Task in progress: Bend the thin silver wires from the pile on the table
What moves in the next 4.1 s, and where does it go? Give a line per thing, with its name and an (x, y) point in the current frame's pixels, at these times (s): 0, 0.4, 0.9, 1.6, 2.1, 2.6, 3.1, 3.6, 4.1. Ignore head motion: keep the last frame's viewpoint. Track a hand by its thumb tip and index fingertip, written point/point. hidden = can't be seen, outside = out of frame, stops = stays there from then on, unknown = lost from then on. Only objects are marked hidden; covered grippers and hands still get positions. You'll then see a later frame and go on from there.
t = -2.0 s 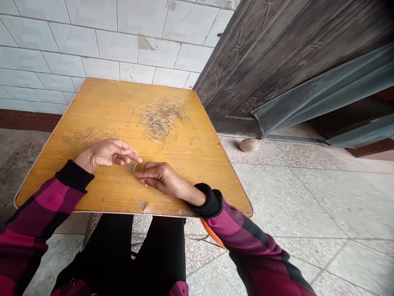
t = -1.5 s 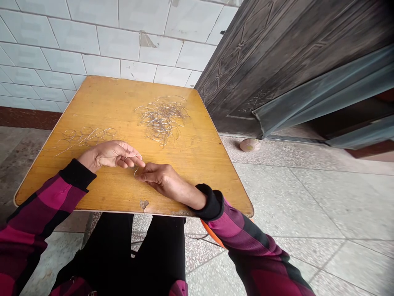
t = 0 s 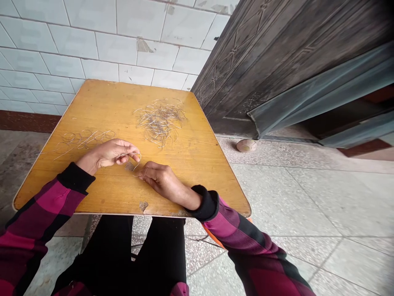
thin silver wire: (138, 163) (141, 159) (142, 157) (141, 158) (140, 152) (138, 154) (140, 154) (141, 154) (139, 166)
left hand: (139, 149)/(138, 154) (134, 152)/(135, 153) (141, 163)/(134, 170) (136, 155)/(131, 164) (131, 149)/(129, 157) (130, 154)/(132, 161) (135, 160)/(135, 166) (138, 159)/(135, 168) (138, 168)/(132, 174)
right hand: (141, 176)/(135, 177) (150, 163)/(143, 164) (148, 163)/(146, 169) (145, 160)/(147, 164) (149, 158)/(147, 156) (147, 172)/(141, 171) (142, 181)/(144, 180) (141, 176)/(147, 179) (135, 191)/(133, 182)

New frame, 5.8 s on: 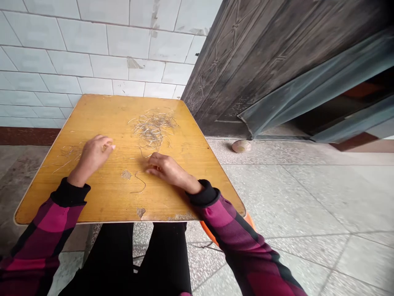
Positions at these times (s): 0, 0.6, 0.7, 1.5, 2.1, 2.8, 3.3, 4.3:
thin silver wire: hidden hidden hidden hidden hidden (134, 157) (143, 171) (133, 155)
right hand: (146, 171)/(145, 170) (139, 197)/(143, 200) (137, 196)/(140, 199) (141, 182)/(141, 186) (165, 140)/(156, 139) (141, 155)/(138, 156) (146, 165)/(142, 165) (139, 169)/(132, 156)

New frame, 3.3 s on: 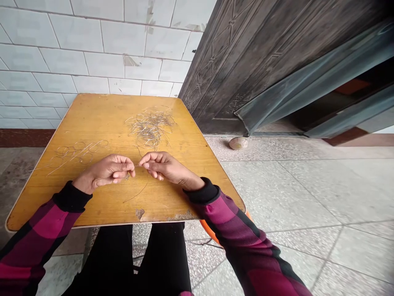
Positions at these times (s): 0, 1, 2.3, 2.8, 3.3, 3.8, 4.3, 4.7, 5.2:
thin silver wire: (140, 171) (130, 155) (122, 178) (124, 186) (129, 165) (135, 172) (134, 173) (132, 164) (131, 161)
left hand: (135, 166)/(133, 172) (116, 151)/(120, 149) (127, 165)/(128, 167) (131, 171)/(133, 174) (124, 153)/(126, 158) (135, 177)/(128, 184) (134, 170)/(127, 179) (131, 161)/(127, 171) (130, 158)/(127, 168)
right hand: (144, 165)/(140, 165) (136, 169)/(129, 156) (137, 191)/(124, 190) (135, 195)/(125, 197) (142, 182)/(130, 182) (141, 183)/(135, 186) (145, 176)/(144, 181) (141, 165)/(145, 166) (143, 158)/(148, 158)

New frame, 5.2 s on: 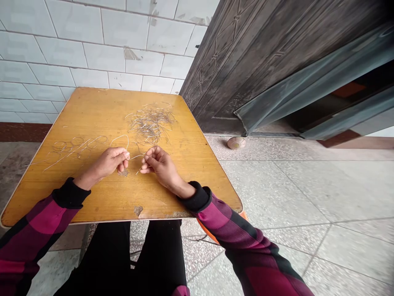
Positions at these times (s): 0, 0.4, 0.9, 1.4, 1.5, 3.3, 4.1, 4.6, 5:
thin silver wire: (130, 157) (129, 156) (128, 154) (130, 151) (131, 151) (93, 142) hidden hidden hidden
thin silver wire: hidden hidden hidden hidden hidden hidden hidden (119, 142) (136, 149)
left hand: (129, 154)/(126, 164) (128, 154)/(124, 164) (126, 153)/(123, 162) (128, 158)/(129, 155) (128, 159)/(129, 157) (84, 144)/(82, 149) (106, 138)/(107, 142) (117, 134)/(114, 134) (132, 148)/(130, 148)
right hand: (142, 155)/(148, 155) (141, 158)/(145, 157) (138, 167)/(139, 163) (136, 174)/(137, 176) (138, 173)/(138, 172) (146, 176)/(150, 175) (150, 166)/(152, 168) (166, 134)/(163, 135) (144, 153)/(137, 146)

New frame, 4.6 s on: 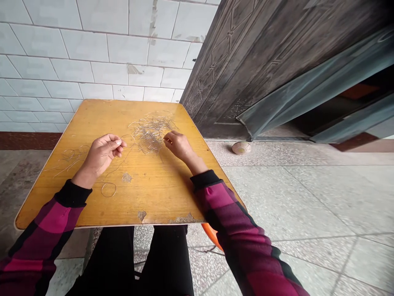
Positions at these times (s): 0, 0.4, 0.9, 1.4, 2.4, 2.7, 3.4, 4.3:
thin silver wire: (123, 150) (140, 156) (146, 167) (147, 162) (145, 159) (138, 154) (129, 161) (136, 172)
left hand: (122, 142)/(119, 142) (136, 155)/(133, 155) (140, 163)/(141, 165) (147, 172)/(148, 175) (136, 167)/(134, 168) (125, 156)/(126, 154) (117, 153)/(118, 148) (135, 168)/(135, 171)
right hand: (167, 141)/(164, 143) (146, 159)/(140, 153) (149, 160)/(146, 161) (157, 150)/(154, 152) (158, 155)/(153, 154) (152, 159)/(144, 156) (139, 175)/(131, 163) (150, 191)/(132, 192)

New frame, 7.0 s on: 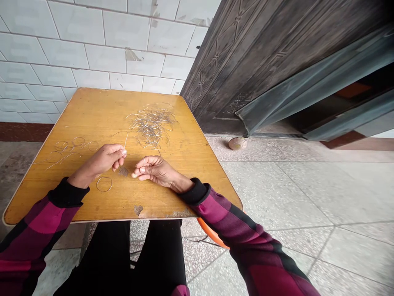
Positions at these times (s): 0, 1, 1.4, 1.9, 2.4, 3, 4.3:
thin silver wire: (126, 148) (128, 151) (132, 155) (137, 158) (138, 160) (125, 148) hidden
left hand: (126, 152)/(122, 161) (125, 153)/(124, 161) (129, 156)/(129, 164) (132, 162)/(129, 171) (133, 164)/(129, 173) (118, 149)/(114, 156) (101, 183)/(105, 187)
right hand: (141, 170)/(137, 167) (138, 170)/(142, 171) (134, 174)/(139, 177) (134, 182)/(132, 183) (135, 185)/(133, 188) (150, 162)/(154, 164) (140, 176)/(144, 175)

